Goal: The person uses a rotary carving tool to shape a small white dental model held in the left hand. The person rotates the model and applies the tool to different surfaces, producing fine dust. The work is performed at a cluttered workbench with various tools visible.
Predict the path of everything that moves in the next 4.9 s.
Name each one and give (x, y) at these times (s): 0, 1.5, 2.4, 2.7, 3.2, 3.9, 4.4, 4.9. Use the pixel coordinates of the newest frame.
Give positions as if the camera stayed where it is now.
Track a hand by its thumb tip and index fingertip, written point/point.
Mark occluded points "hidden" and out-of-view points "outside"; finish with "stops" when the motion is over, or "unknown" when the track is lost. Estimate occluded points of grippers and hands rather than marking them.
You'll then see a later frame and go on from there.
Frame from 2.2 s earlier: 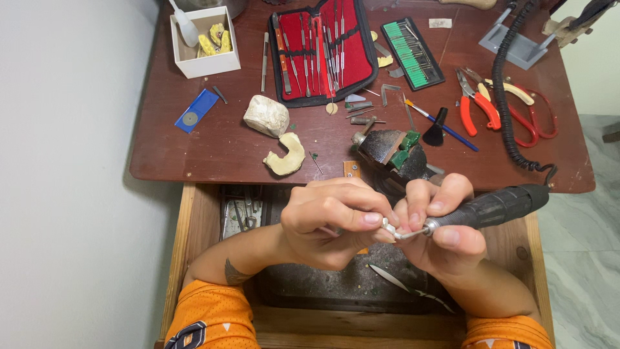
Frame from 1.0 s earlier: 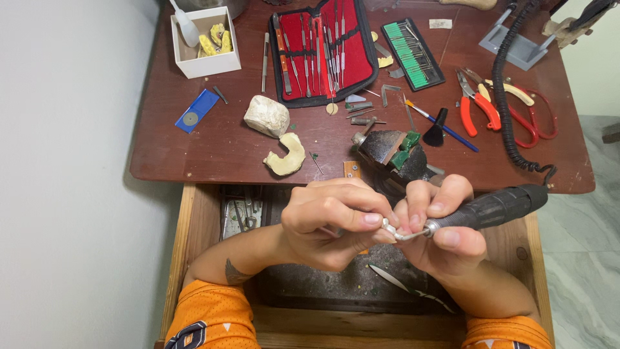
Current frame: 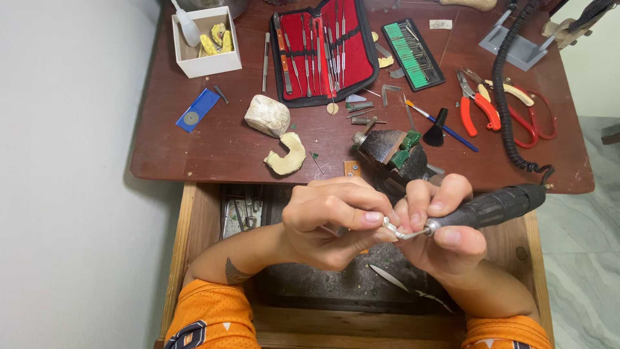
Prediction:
small white dental model: (391, 228) (394, 240) stops
left hand: (390, 239)/(373, 224) (377, 253)/(384, 255) stops

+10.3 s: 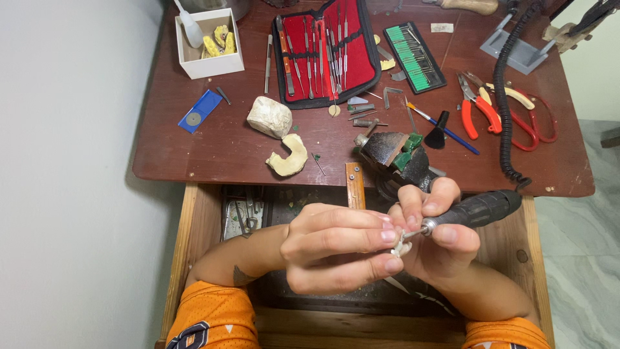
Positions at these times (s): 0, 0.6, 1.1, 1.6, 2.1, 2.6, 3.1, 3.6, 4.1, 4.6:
black rotary carving tool: (472, 212) (471, 213) (469, 213) (469, 209) (521, 159) (493, 102) (541, 89) (596, 131) (430, 221) (435, 235)
small white dental model: (400, 245) (401, 247) (401, 247) (399, 251) (386, 211) (383, 189) (371, 190) (371, 195) (372, 224) (389, 241)
left hand: (385, 261)/(393, 261) (386, 261)/(394, 261) (386, 261)/(394, 261) (377, 266)/(384, 263) (383, 222)/(372, 217) (381, 201)/(371, 191) (378, 200)/(363, 187) (375, 203)/(358, 190) (376, 232)/(355, 222) (389, 252)/(375, 248)
right hand: (440, 232)/(435, 216) (441, 233)/(435, 217) (440, 233)/(433, 217) (452, 223)/(436, 210) (464, 173)/(453, 170) (457, 136)/(484, 96) (532, 114)/(547, 81) (616, 115)/(584, 95) (410, 235)/(409, 194) (409, 256)/(422, 231)

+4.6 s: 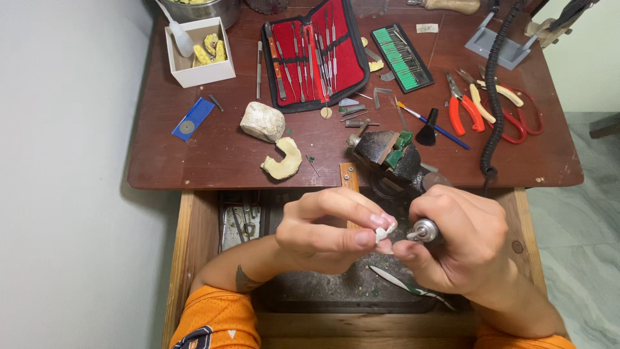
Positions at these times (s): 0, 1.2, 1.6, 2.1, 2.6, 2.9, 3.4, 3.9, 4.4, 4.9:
black rotary carving tool: (429, 225) (442, 217) stops
small white dental model: (385, 232) (404, 232) (406, 231) (411, 230) (415, 229) stops
left hand: (386, 244)/(372, 238) (397, 256)/(392, 226) (399, 257)/(393, 225) (404, 254)/(402, 229) (404, 248)/(406, 235) stops
right hand: (405, 246)/(417, 223) (405, 249)/(433, 211) (403, 248)/(435, 208) (408, 244)/(439, 210) (405, 249)/(437, 211) (406, 247)/(437, 213) (406, 248)/(437, 214) (408, 247)/(440, 215) stops

